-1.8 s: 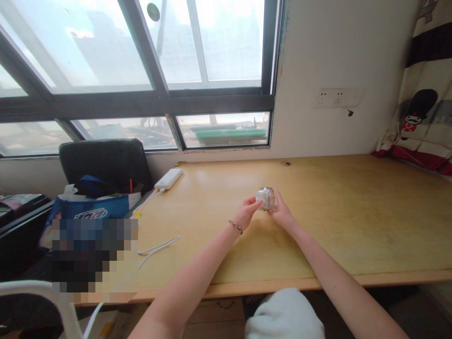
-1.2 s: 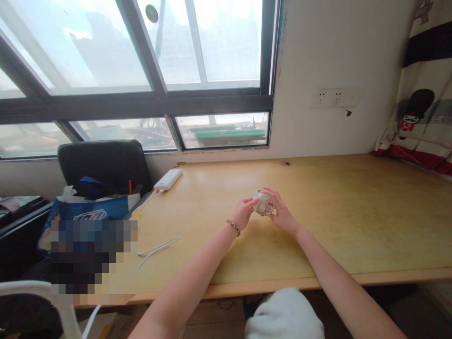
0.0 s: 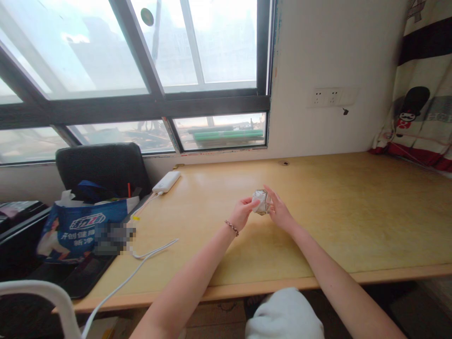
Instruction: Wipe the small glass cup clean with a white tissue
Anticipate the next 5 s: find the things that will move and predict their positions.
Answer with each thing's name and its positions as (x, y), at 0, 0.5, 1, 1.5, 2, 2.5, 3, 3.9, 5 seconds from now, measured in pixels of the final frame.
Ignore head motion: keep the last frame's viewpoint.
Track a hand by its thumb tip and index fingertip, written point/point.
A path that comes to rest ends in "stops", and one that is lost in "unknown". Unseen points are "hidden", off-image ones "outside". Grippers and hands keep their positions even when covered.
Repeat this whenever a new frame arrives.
white tissue: (258, 201) (262, 199) (258, 204) (263, 197) (256, 200) (262, 199) (259, 203) (258, 199) (246, 190)
left hand: (260, 201)/(264, 201) (265, 207)/(267, 204) (258, 200)/(263, 200) (264, 205)/(267, 202) (256, 198)/(260, 199) (263, 204)/(266, 201) (260, 201)/(264, 201) (259, 201)/(261, 198) (251, 196)/(253, 194)
right hand: (269, 210)/(265, 189) (270, 201)/(267, 189) (263, 219)/(263, 191) (267, 209)/(269, 187) (269, 213)/(264, 191) (264, 212)/(269, 188) (271, 211)/(263, 193) (265, 211)/(263, 191) (260, 213)/(266, 191)

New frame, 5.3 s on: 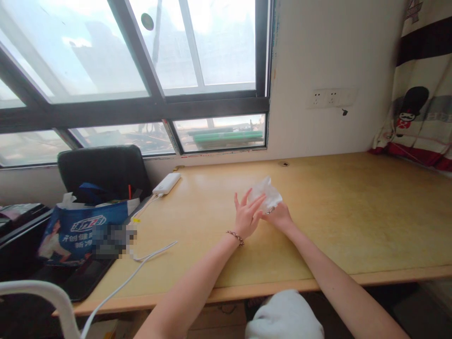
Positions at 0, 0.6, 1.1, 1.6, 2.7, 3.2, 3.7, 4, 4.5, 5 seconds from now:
small clear glass cup: (270, 207) hidden hidden (254, 206) (264, 205) (274, 209) (272, 210) (261, 201) (254, 200) (258, 203)
white tissue: (266, 195) (267, 196) (258, 201) (259, 201) (266, 197) (276, 198) (273, 198) (272, 202) (257, 198) (261, 197)
left hand: (263, 210)/(267, 197) (255, 200)/(260, 200) (250, 200)/(256, 198) (252, 200)/(254, 201) (255, 200)/(263, 202) (266, 215)/(269, 215) (263, 207)/(268, 211) (254, 202)/(258, 205) (246, 199)/(253, 199) (250, 199)/(257, 206)
right hand: (261, 213)/(264, 198) (262, 211)/(265, 206) (265, 212)/(273, 188) (261, 208)/(260, 194) (272, 196)/(262, 199) (281, 196)/(272, 200) (277, 196)/(269, 200) (273, 197)/(268, 194) (264, 207)/(257, 201) (268, 203)/(261, 196)

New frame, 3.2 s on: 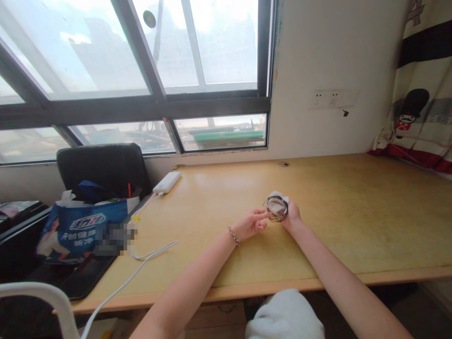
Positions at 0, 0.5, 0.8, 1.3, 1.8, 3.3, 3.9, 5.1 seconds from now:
small clear glass cup: (275, 208) (273, 210) (262, 200) (255, 200) (259, 202) (257, 205) (255, 199) (257, 203)
white tissue: (278, 198) (274, 198) (273, 202) (259, 197) (263, 197) (269, 208) (265, 204) (258, 200)
left hand: (267, 214)/(270, 214) (264, 206)/(269, 211) (256, 201)/(259, 205) (247, 198)/(255, 199) (252, 199)/(259, 206) (253, 204)/(253, 209) (248, 201)/(251, 206) (257, 204)/(260, 207)
right hand: (282, 195)/(274, 200) (278, 196)/(270, 200) (274, 196)/(269, 194) (265, 206)/(259, 200) (269, 203)/(262, 195) (270, 199)/(264, 200) (270, 200)/(266, 195) (264, 209)/(256, 204)

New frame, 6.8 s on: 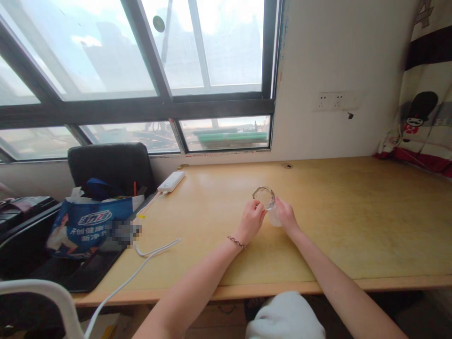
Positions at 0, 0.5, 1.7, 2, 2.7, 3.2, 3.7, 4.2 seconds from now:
small clear glass cup: (263, 199) (274, 200) (317, 179) stops
white tissue: (274, 215) (278, 215) (327, 183) (322, 182) (265, 211) (259, 205) (264, 204) (264, 210)
left hand: (265, 211)/(265, 211) (271, 217)/(278, 210) (266, 218)/(272, 211) (268, 217)/(272, 204) (266, 208)/(268, 205) (254, 200)/(261, 205) (256, 201)/(259, 202) (259, 203)/(261, 206)
right hand: (275, 198)/(270, 201) (281, 202)/(277, 203) (324, 178)/(323, 180) (312, 175)/(315, 174) (267, 200)/(261, 198) (266, 203)/(266, 194) (276, 198)/(274, 201) (270, 201)/(270, 201)

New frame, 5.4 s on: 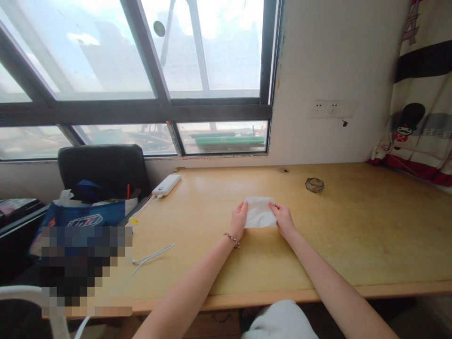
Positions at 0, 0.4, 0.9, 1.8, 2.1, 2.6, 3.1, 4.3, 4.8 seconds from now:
white tissue: (260, 212) (261, 211) (263, 213) (266, 212) (267, 210) (266, 219) (266, 220) (265, 214) (269, 209)
left hand: (249, 203)/(253, 201) (259, 211)/(259, 214) (253, 211)/(254, 209) (252, 216)/(256, 218) (251, 211)/(253, 213) (262, 215)/(263, 209) (266, 225)/(271, 220) (263, 219)/(269, 217) (267, 218)/(270, 222)
right hand: (271, 204)/(266, 206) (271, 202)/(265, 207) (271, 209)/(268, 206) (274, 203)/(276, 208) (273, 204)/(278, 205) (270, 206)/(272, 205) (270, 205)/(272, 200) (273, 199)/(262, 200) (281, 196)/(273, 193)

